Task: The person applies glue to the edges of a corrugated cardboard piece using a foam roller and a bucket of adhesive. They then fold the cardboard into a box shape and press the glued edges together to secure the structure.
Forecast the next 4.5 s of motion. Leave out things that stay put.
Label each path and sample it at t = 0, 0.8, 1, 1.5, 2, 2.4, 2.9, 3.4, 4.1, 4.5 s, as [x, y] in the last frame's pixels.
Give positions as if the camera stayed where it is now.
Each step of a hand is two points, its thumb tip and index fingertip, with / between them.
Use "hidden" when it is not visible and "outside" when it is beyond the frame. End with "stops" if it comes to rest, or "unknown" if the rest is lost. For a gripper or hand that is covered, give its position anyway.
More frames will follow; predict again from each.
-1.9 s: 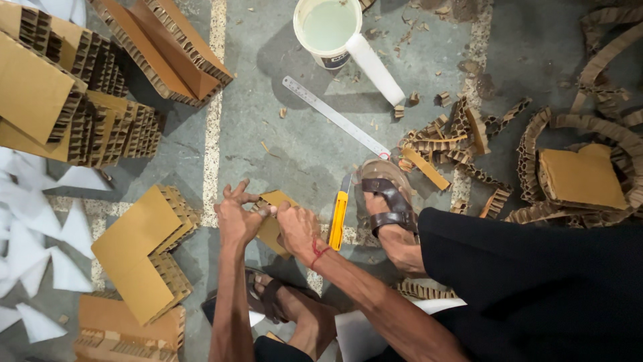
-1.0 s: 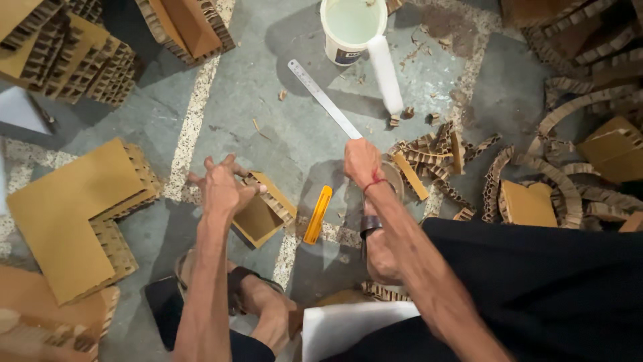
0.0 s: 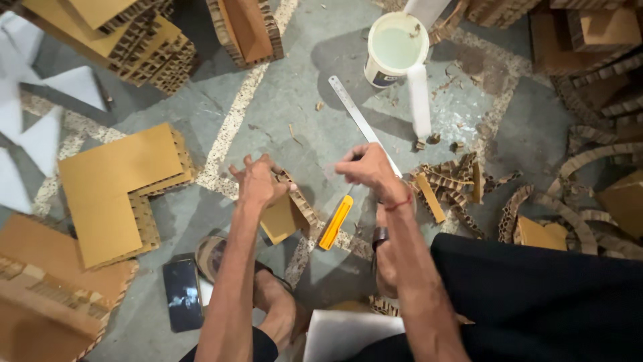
small honeycomb cardboard corner piece: [288, 211] [265, 211] [265, 211] [265, 211] [256, 214] [260, 203] [280, 202] [290, 209] [290, 205] [294, 202]
thin rubber band: hidden [271, 195] [258, 193] [267, 209] [269, 212] hidden hidden hidden hidden hidden
left hand: [295, 191]/[280, 173] [263, 204]/[268, 197] [214, 213]/[210, 185] [241, 227]/[235, 206] [244, 222]/[245, 216] [282, 196]/[215, 171] [293, 195]/[231, 167] [296, 199]/[236, 170] [294, 200]/[243, 170] [291, 199]/[267, 185]
right hand: [340, 167]/[344, 170] [304, 181]/[302, 186] [300, 186]/[287, 179] [292, 202]/[290, 170] [288, 206]/[285, 180] [291, 208]/[286, 183] [319, 222]/[307, 214] [327, 234]/[317, 224] [297, 235]/[305, 207] [299, 230]/[305, 205]

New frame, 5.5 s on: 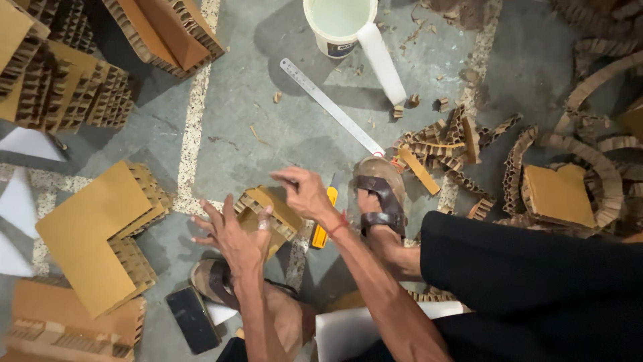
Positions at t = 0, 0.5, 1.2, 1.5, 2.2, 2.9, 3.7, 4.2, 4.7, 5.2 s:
small honeycomb cardboard corner piece: [271, 216] [268, 217] [266, 219] [266, 217] [267, 215] [264, 219] [259, 211] [258, 210] [254, 206] [250, 207]
left hand: [270, 212]/[230, 196] [270, 212]/[224, 195] [268, 214]/[225, 196] [268, 212]/[225, 195] [271, 211]/[226, 195] [269, 220]/[230, 195] [257, 194]/[218, 179] [266, 197]/[220, 177] [260, 194]/[218, 175] [255, 192]/[220, 175]
right hand: [288, 185]/[273, 175] [264, 195]/[249, 186] [271, 207]/[249, 194] [275, 206]/[249, 193] [269, 198]/[255, 187] [253, 193]/[250, 188] [245, 183]/[248, 177] [242, 184]/[245, 176] [241, 182]/[248, 173] [238, 188]/[245, 161]

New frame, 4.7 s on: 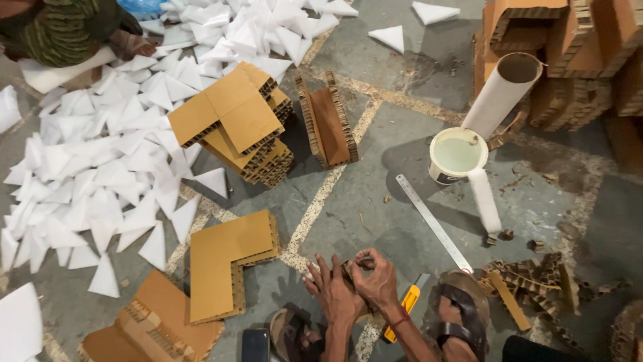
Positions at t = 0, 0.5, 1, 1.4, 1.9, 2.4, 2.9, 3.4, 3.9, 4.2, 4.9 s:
right hand: [352, 263]/[359, 258] [349, 266]/[360, 248] [348, 268]/[356, 243] [350, 268]/[358, 241] [351, 270]/[360, 240] [350, 268]/[363, 237] [350, 269]/[363, 240] [348, 269]/[366, 237] [347, 270]/[364, 239] [348, 269]/[360, 242] [348, 270]/[356, 243]

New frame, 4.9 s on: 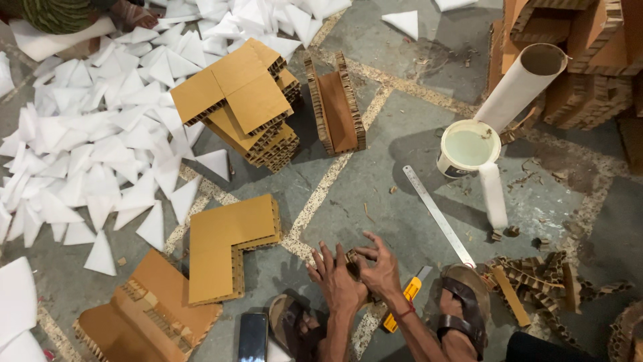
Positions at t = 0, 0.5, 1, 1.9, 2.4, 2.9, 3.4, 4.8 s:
small honeycomb cardboard corner piece: [357, 270] [357, 270] [357, 273] [363, 281] [348, 271] [369, 279] [358, 273] [353, 264]
left hand: [357, 271]/[337, 244] [357, 269]/[337, 243] [358, 271]/[337, 244] [367, 273]/[337, 246] [379, 277]/[350, 278] [342, 272]/[343, 269] [345, 254]/[338, 255] [337, 244]/[332, 242]
right hand: [356, 257]/[364, 231] [356, 257]/[364, 235] [356, 258]/[370, 230] [393, 257]/[396, 235] [387, 264]/[387, 249] [398, 248]/[387, 251] [381, 251]/[381, 253] [386, 253]/[385, 234]

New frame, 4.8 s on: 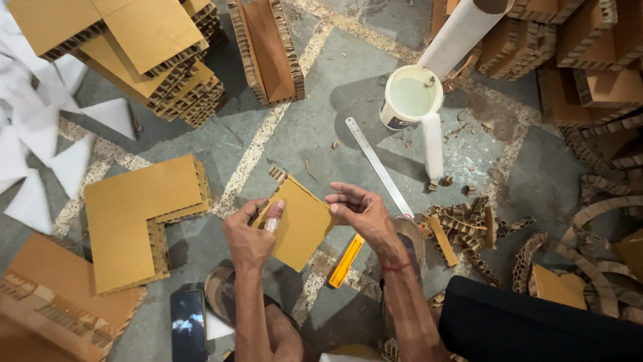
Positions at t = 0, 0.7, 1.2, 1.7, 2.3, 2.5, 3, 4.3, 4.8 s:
small honeycomb cardboard corner piece: [298, 222] [295, 221] [301, 225] [310, 228] [319, 229] [322, 233] [317, 232] [296, 221] [289, 211]
left hand: [280, 202]/[273, 200] [272, 201]/[268, 199] [288, 206]/[278, 202] [303, 210]/[292, 204] [316, 213]/[303, 207] [321, 217]/[306, 209] [306, 213]/[299, 208] [258, 203]/[267, 204] [250, 203]/[260, 204]
right hand: [334, 208]/[332, 187] [337, 212]/[336, 186] [330, 208]/[336, 184] [333, 204]/[331, 194] [335, 201]/[334, 196] [337, 197]/[336, 196] [334, 206]/[332, 196] [302, 246]/[316, 180] [309, 273]/[329, 170]

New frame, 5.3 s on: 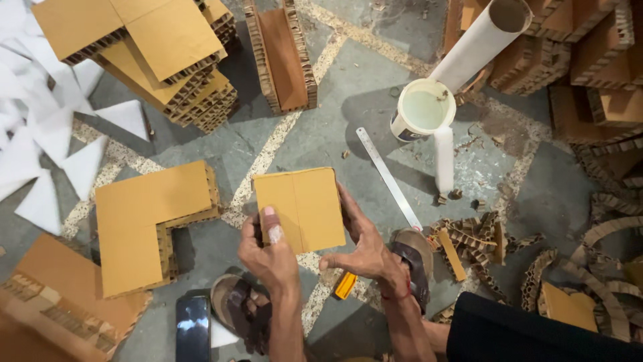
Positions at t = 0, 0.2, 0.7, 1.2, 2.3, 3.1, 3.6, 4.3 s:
small honeycomb cardboard corner piece: [300, 209] [303, 212] [308, 211] [297, 208] [331, 210] stops
narrow cardboard offcut strip: [451, 254] [451, 254] [451, 254] [451, 254] [451, 254] [451, 254] [495, 255] [499, 260]
left hand: [269, 211]/[277, 217] [273, 212]/[278, 216] [283, 214]/[283, 212] [268, 210]/[272, 210] [273, 241]/[298, 243] [388, 262]/[384, 263] [391, 259]/[388, 256] [391, 255]/[388, 254]
right hand: [319, 268]/[337, 183] [319, 263]/[343, 178] [312, 250]/[344, 176] [314, 267]/[343, 207] [378, 234]/[387, 223] [436, 232]/[431, 227] [474, 234]/[475, 227] [446, 224]/[451, 226]

